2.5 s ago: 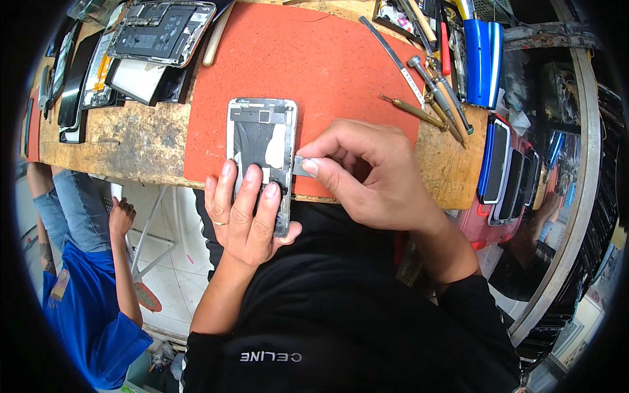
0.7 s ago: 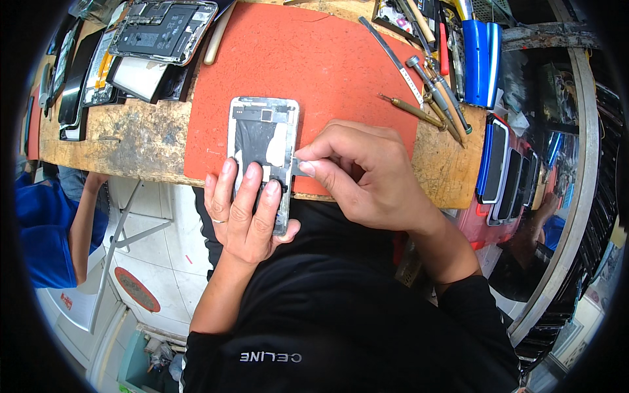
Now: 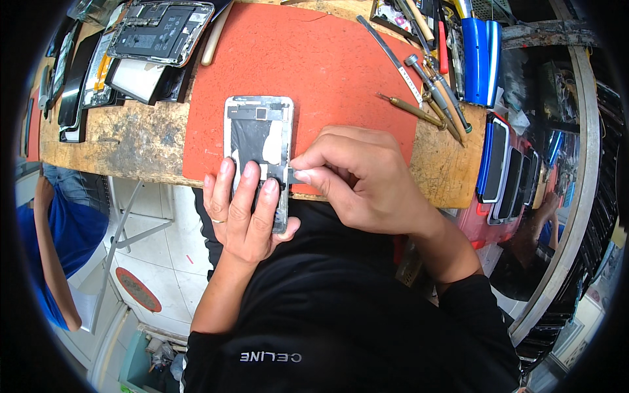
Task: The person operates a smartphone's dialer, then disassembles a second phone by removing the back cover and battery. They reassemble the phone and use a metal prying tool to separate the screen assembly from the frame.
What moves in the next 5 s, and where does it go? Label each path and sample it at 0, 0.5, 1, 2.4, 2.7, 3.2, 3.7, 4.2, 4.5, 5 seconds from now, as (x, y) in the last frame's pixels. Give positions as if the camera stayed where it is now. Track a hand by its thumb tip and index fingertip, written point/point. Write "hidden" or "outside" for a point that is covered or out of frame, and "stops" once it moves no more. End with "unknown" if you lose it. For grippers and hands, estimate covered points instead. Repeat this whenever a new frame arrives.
flat metal razor blade: (301, 176) (303, 167) (303, 169) (301, 174) (301, 174) (300, 177) (300, 179) (309, 175) (342, 132) (347, 130)
right hand: (310, 163)/(302, 162) (312, 160)/(304, 156) (314, 163)/(311, 161) (314, 170)/(314, 165) (311, 168)/(306, 165) (311, 169)/(303, 168) (309, 171)/(307, 171) (316, 170)/(314, 170) (349, 128)/(349, 115) (292, 204)/(295, 185)

